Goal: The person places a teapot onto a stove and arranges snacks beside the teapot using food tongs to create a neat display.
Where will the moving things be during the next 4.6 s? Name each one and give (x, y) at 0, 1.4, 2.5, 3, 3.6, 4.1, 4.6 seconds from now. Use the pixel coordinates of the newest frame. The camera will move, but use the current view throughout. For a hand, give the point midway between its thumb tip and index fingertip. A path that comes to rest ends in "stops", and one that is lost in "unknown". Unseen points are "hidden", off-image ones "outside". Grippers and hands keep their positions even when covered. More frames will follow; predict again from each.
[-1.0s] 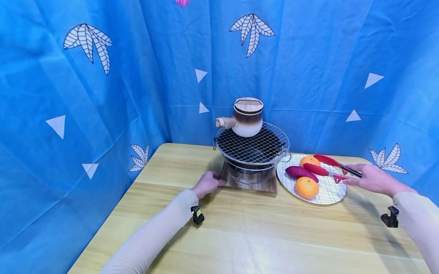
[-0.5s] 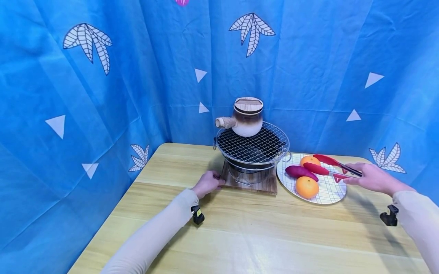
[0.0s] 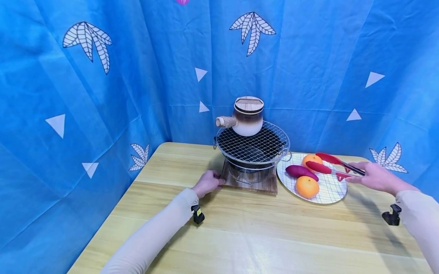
red-tipped metal tongs: (336, 168) (344, 147) (331, 133) (318, 131) (304, 130) (300, 132) (300, 132)
orange mandarin: (311, 161) (315, 142) (298, 130) (285, 130) (274, 130) stops
right hand: (345, 172) (356, 153) (341, 138) (326, 135) (312, 134) (308, 134) (308, 134)

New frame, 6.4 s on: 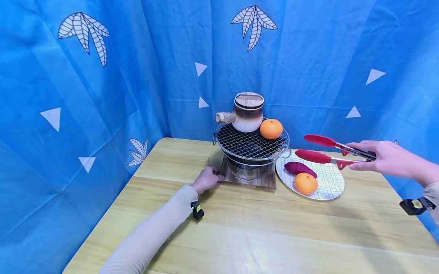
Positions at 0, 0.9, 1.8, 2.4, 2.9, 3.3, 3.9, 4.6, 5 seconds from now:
red-tipped metal tongs: (336, 152) (336, 176) (335, 182) (334, 183) (335, 181) (335, 176) (339, 165) (346, 154) (343, 148)
orange mandarin: (306, 183) (306, 183) (306, 183) (305, 183) (305, 181) (305, 175) (305, 165) (308, 152) (304, 147)
right hand: (347, 157) (346, 180) (344, 186) (343, 187) (343, 185) (345, 180) (353, 169) (361, 157) (358, 152)

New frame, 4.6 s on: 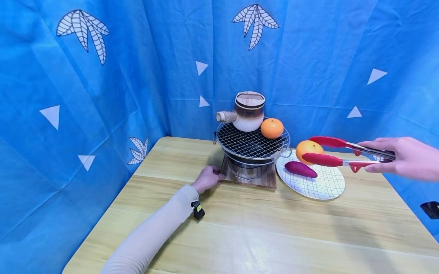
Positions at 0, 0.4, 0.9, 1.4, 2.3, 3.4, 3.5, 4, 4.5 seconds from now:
red-tipped metal tongs: (347, 154) (344, 148) (332, 143) (314, 138) (283, 135) (271, 134) (271, 134) (281, 135) (301, 140)
orange mandarin: (309, 152) (305, 147) (295, 143) (278, 139) (251, 138) (243, 137) stops
right hand: (362, 157) (359, 153) (346, 147) (326, 141) (291, 137) (280, 134) (280, 134) (289, 136) (312, 143)

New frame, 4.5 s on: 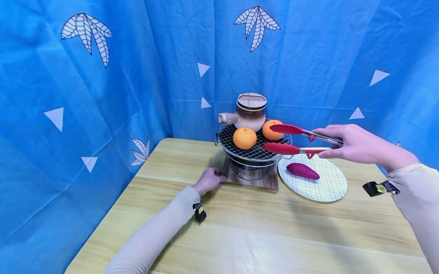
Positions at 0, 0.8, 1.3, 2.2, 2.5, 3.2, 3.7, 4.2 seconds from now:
red-tipped metal tongs: (303, 142) (336, 153) (340, 163) (332, 171) (331, 173) stops
right hand: (314, 144) (349, 156) (353, 167) (342, 176) (341, 177) (337, 178) stops

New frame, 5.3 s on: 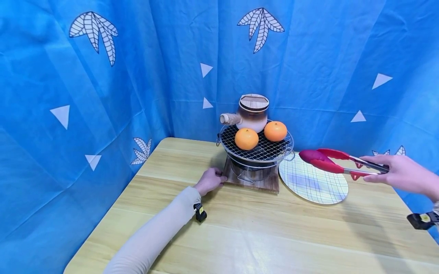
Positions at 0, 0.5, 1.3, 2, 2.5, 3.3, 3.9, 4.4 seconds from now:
red-tipped metal tongs: (348, 164) (353, 158) (341, 149) (315, 143) (307, 142) (307, 142) (301, 142) (296, 142)
purple sweet potato: (315, 158) (317, 150) (304, 143) (282, 140) (276, 139) (278, 139) (273, 139) (270, 139)
right hand: (362, 170) (367, 165) (353, 155) (326, 148) (318, 145) (318, 146) (311, 146) (306, 146)

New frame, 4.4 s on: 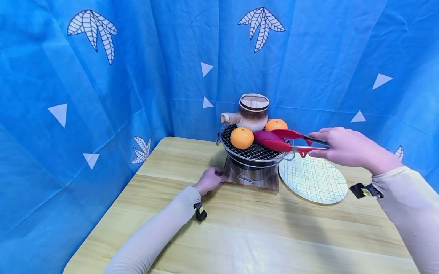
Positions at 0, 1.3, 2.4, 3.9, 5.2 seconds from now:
red-tipped metal tongs: (296, 142) (293, 142) (335, 151) (356, 171) (352, 184)
right hand: (306, 147) (304, 146) (348, 156) (367, 179) (361, 192)

